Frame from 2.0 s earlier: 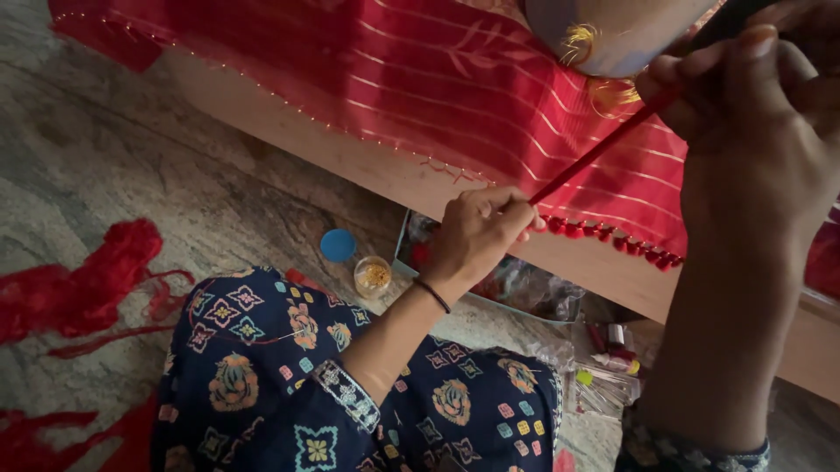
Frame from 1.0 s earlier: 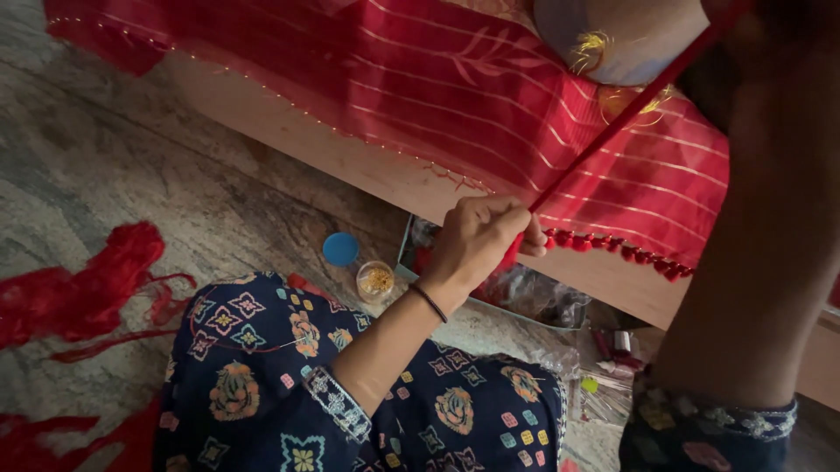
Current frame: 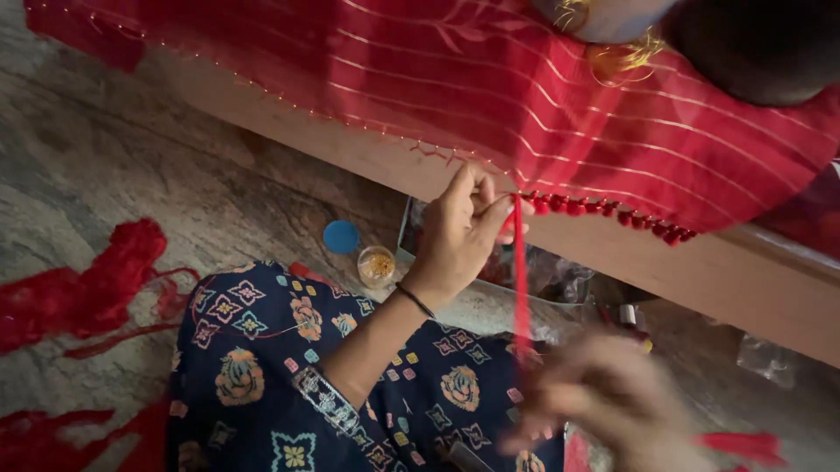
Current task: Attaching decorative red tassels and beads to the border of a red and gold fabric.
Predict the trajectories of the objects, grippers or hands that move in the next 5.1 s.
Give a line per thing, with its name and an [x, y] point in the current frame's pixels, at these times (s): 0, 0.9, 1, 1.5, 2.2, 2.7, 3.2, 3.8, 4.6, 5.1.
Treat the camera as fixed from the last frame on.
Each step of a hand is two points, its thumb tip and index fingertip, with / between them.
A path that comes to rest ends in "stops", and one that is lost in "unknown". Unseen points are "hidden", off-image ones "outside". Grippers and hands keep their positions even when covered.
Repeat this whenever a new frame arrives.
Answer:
red tassel thread bundle: [521, 269] [487, 209] [487, 204] [500, 210] [491, 234] [481, 252] [491, 243] [495, 243] [494, 242] [485, 254]
dark brown comb: [470, 459] [470, 459] [470, 459] [470, 459] [454, 448] [539, 333] [585, 282] [634, 273] [568, 288] [586, 290]
left hand: [506, 198]/[489, 198] [481, 202]/[464, 210] [482, 199]/[463, 206] [506, 191]/[507, 209] [506, 196]/[517, 206] [510, 198]/[516, 207] [510, 195]/[515, 204] [514, 198]/[525, 210] [517, 197]/[523, 209] [520, 208]/[513, 207]
right hand: [510, 391]/[506, 393] [505, 184]/[490, 190] [496, 187]/[482, 193] [502, 213]/[483, 218] [471, 435]/[479, 416] [563, 383]/[564, 372] [601, 256]/[575, 249] [649, 269]/[645, 248] [574, 266]/[557, 248] [577, 248]/[552, 227]

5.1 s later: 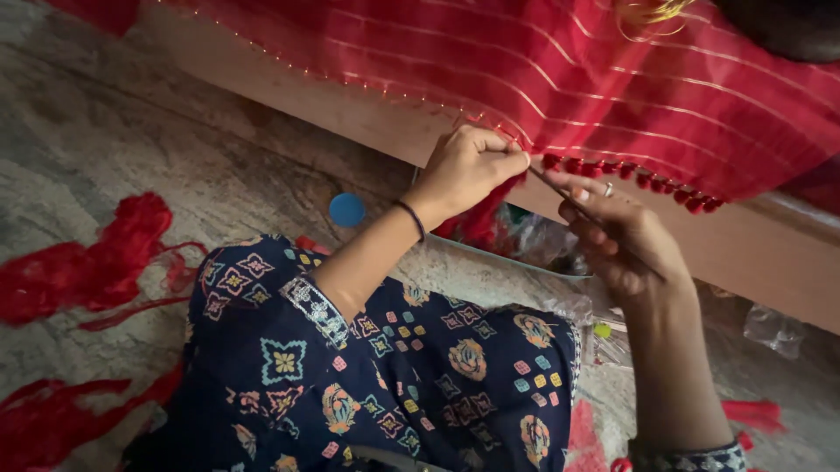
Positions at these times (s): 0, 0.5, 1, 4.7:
red tassel thread bundle: [488, 207] [486, 214] [507, 175] [496, 202]
dark brown comb: [588, 216] [548, 268] [475, 370] [475, 370]
left hand: [524, 157]/[517, 158] [517, 162]/[526, 175] [498, 189]/[502, 191] [515, 156]/[515, 171]
right hand: [582, 197]/[556, 178] [535, 270]/[519, 258] [531, 171]/[521, 163] unknown

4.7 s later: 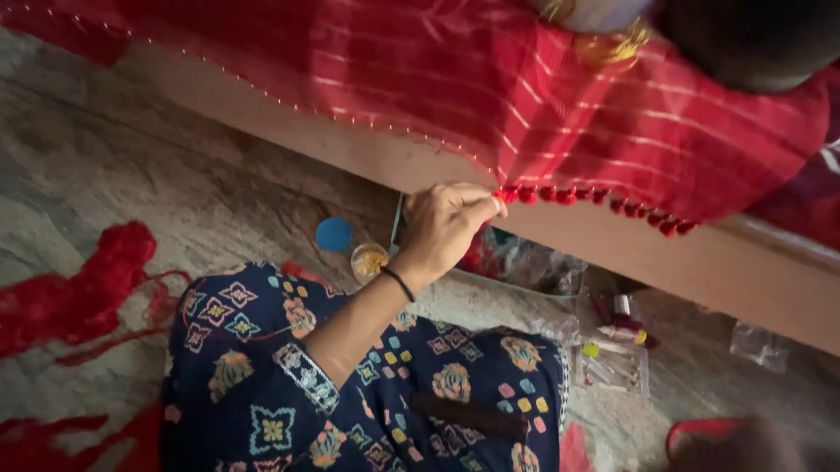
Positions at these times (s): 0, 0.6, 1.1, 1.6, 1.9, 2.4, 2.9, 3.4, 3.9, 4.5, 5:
red tassel thread bundle: [478, 245] [454, 244] [469, 214] [440, 220] [438, 220] [439, 227] [433, 229] [457, 206] [449, 206] [447, 224] [459, 223]
short gold tying thread: hidden [497, 193] [483, 190] [487, 188] [478, 197] [476, 194] [473, 205] [471, 193] [469, 195] [484, 201] [482, 205]
left hand: [496, 201]/[496, 213] [488, 196]/[496, 207] [482, 205]/[487, 212] [474, 208]/[477, 202] [474, 203]/[478, 210] [472, 205]/[472, 199] [471, 210]/[474, 212] [467, 204]/[471, 201] [466, 205]/[468, 206] [485, 212]/[475, 202] [479, 210]/[473, 211]

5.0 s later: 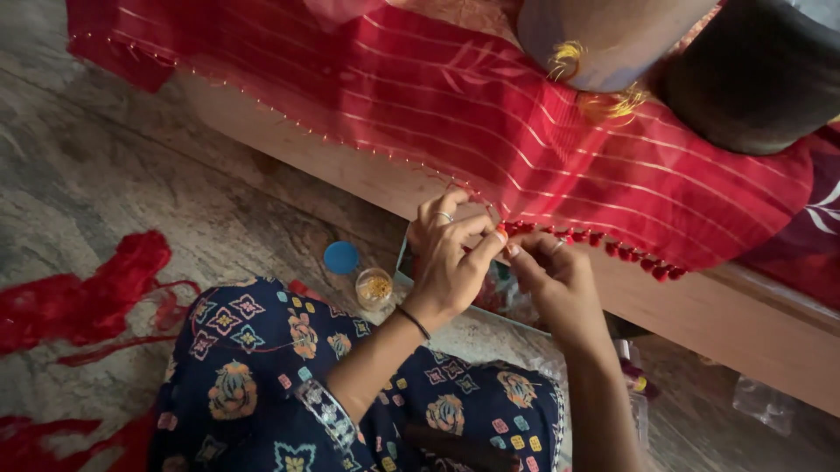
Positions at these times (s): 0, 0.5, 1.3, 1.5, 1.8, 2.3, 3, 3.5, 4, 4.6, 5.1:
red tassel thread bundle: [491, 245] [479, 286] [511, 270] [511, 270] [511, 270] [511, 270] [511, 270] [511, 270] [511, 270] [511, 270] [492, 254]
short gold tying thread: [504, 233] [509, 254] [510, 220] [519, 223] [525, 197] [512, 213] [526, 205] [520, 203] [525, 205] hidden hidden
left hand: [502, 237]/[494, 238] [500, 240]/[492, 237] [505, 214]/[501, 214] [515, 224]/[509, 220] [525, 224]/[516, 219] [505, 206]/[496, 209] [522, 208]/[517, 205] [516, 206]/[506, 200] [510, 198]/[504, 195] [532, 178]/[532, 215] [503, 188]/[514, 185]
right hand: [519, 241]/[511, 240] [519, 231]/[511, 228] [523, 233]/[523, 231] [532, 225]/[533, 225] [526, 231]/[528, 220] [535, 227]/[540, 229] [534, 211]/[547, 196] [524, 209]/[528, 203] [532, 212]/[535, 211] [544, 200]/[544, 196] [483, 297]/[485, 284]

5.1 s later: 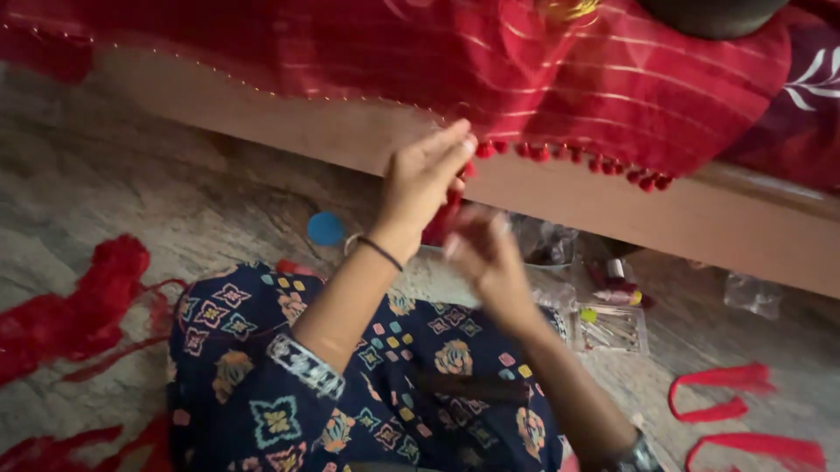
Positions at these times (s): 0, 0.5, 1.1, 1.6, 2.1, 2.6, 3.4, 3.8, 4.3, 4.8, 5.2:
red tassel thread bundle: [446, 214] [469, 172] [462, 197] [429, 227] [426, 227] [454, 190] [446, 213] [435, 238] [452, 219] [448, 230] [416, 229]
large black-handled scissors: hidden hidden [559, 308] [519, 297] [508, 283] [548, 286] [598, 274] [562, 240] [559, 236] [560, 238] [572, 316]
left hand: [456, 141]/[468, 136] [471, 156]/[446, 155] [460, 150]/[450, 152] [436, 151]/[439, 161] [439, 154]/[439, 164] [462, 151]/[458, 134] [461, 175]/[472, 182] [452, 183]/[466, 193] [452, 185]/[466, 190] [456, 183]/[466, 189] [416, 190]/[427, 195]

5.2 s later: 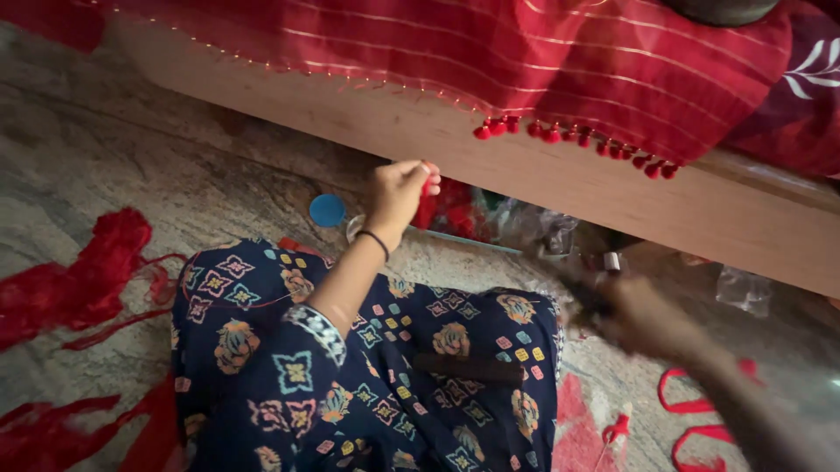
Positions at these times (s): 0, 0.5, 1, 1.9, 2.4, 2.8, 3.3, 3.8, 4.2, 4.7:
red tassel thread bundle: [425, 205] [453, 199] [439, 217] [495, 316] stops
large black-handled scissors: [575, 286] [406, 447] hidden hidden hidden hidden hidden hidden hidden hidden
left hand: [426, 168]/[437, 173] [455, 162]/[469, 167] [431, 187]/[440, 187] [423, 175]/[411, 180] [473, 144]/[479, 142] [464, 139]/[466, 138] [464, 133]/[466, 135] [490, 128]/[491, 130] [459, 90]/[504, 106] [515, 139]/[519, 130]
right hand: [577, 322]/[569, 296] [461, 363]/[470, 339] [427, 267]/[437, 229] [552, 322]/[564, 316] [620, 160]/[587, 151] [610, 154]/[589, 161] [637, 162]/[616, 159] [684, 162]/[673, 152] [689, 160]/[679, 156] [690, 157]/[677, 153]

